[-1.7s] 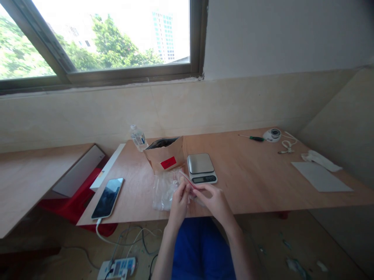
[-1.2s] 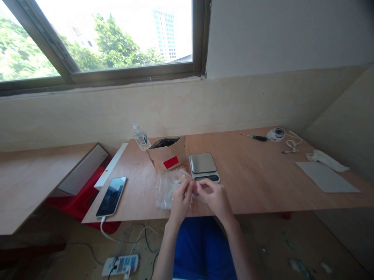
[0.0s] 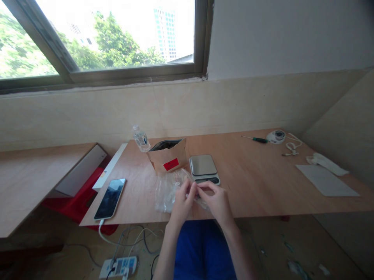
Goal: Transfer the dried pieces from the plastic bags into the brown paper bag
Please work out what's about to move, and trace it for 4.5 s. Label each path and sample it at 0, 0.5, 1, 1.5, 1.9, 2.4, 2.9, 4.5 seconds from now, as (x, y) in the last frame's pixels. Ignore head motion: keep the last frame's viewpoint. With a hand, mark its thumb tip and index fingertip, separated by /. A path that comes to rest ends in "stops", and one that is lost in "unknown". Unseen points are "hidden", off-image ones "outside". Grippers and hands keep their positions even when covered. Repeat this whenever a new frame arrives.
clear plastic zip bag: (195, 192) (208, 181) (190, 179) (181, 182) (179, 183) (180, 179) (179, 179) (179, 183)
bunch of pale and dark dried pieces: hidden hidden hidden (176, 179) (181, 177) (163, 141) (159, 147) (159, 147)
left hand: (196, 185)/(195, 193) (195, 190)/(194, 202) (193, 194)/(185, 178) (183, 188)/(179, 180) (181, 186)/(178, 179) (180, 186)/(176, 180) (180, 186)/(176, 179) (186, 190)/(180, 180)
right hand: (197, 186)/(196, 188) (216, 166)/(217, 169) (193, 163)/(195, 164) (179, 187)/(174, 180) (178, 182)/(175, 178) (162, 145)/(160, 137) (164, 146)/(159, 142) unknown

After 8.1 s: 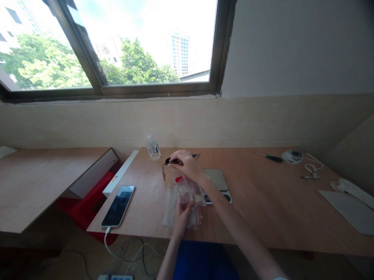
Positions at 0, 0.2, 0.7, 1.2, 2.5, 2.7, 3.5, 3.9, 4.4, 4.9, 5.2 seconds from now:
clear plastic zip bag: hidden (189, 194) (190, 193) (190, 193) (193, 193) (192, 193) (193, 193) (198, 194) (208, 195) (192, 205) (184, 206)
pale dried slice: hidden (198, 199) (198, 198) (197, 198) (183, 157) (185, 158) (188, 160) stops
right hand: (169, 165)/(171, 163) (172, 165)/(172, 165) (172, 161)/(175, 163) (191, 171)/(187, 177) (186, 156)/(185, 154) (190, 156)/(188, 158) (194, 159)/(190, 159) (208, 180)/(207, 170) (212, 182)/(210, 186) (198, 187)/(196, 193) (196, 193)/(194, 187)

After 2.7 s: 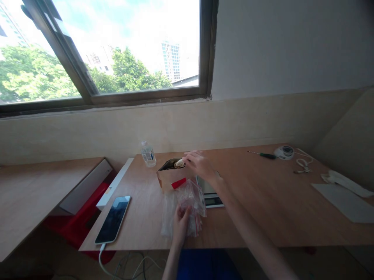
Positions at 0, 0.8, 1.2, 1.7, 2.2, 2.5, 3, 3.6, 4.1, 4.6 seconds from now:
clear plastic zip bag: (191, 198) (191, 198) (197, 198) (206, 199) (190, 211) (183, 213) stops
left hand: (190, 208)/(189, 202) (190, 208)/(189, 201) (195, 209)/(190, 202) (195, 198)/(196, 190) (180, 196)/(180, 198) (171, 198)/(167, 194) (191, 207)/(190, 196) stops
right hand: (184, 161)/(183, 162) (189, 163)/(185, 163) (205, 184)/(203, 173) (209, 185)/(207, 189) (195, 192)/(194, 197) (194, 198)/(192, 192) (234, 199)/(230, 194) (234, 200)/(228, 198) (229, 204)/(221, 199) (225, 206)/(217, 201)

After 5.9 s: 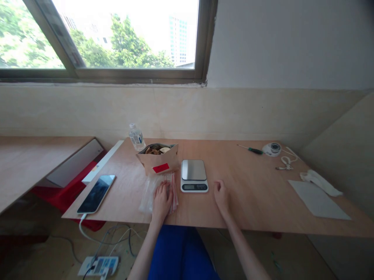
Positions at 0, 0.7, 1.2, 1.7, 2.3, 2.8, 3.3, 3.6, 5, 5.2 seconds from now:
brown dried piece: hidden hidden hidden hidden hidden hidden hidden (152, 141) (198, 168) (197, 169)
left hand: (170, 191)/(171, 184) (153, 138)/(156, 133) (164, 137)/(163, 140) (165, 147)/(159, 152) (160, 148)/(164, 148) (157, 151)/(162, 151) unknown
right hand: (218, 184)/(214, 182) (219, 184)/(216, 182) (220, 184)/(216, 181) (220, 184)/(217, 182) (219, 184)/(216, 182) (219, 184)/(215, 182) (219, 185)/(215, 183) (219, 185)/(215, 183) (200, 166)/(199, 164) (208, 170)/(208, 166)

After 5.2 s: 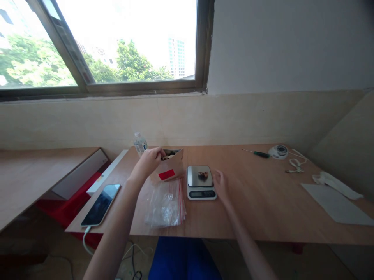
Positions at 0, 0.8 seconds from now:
right hand: (214, 176)/(214, 172) (227, 183)/(226, 181)

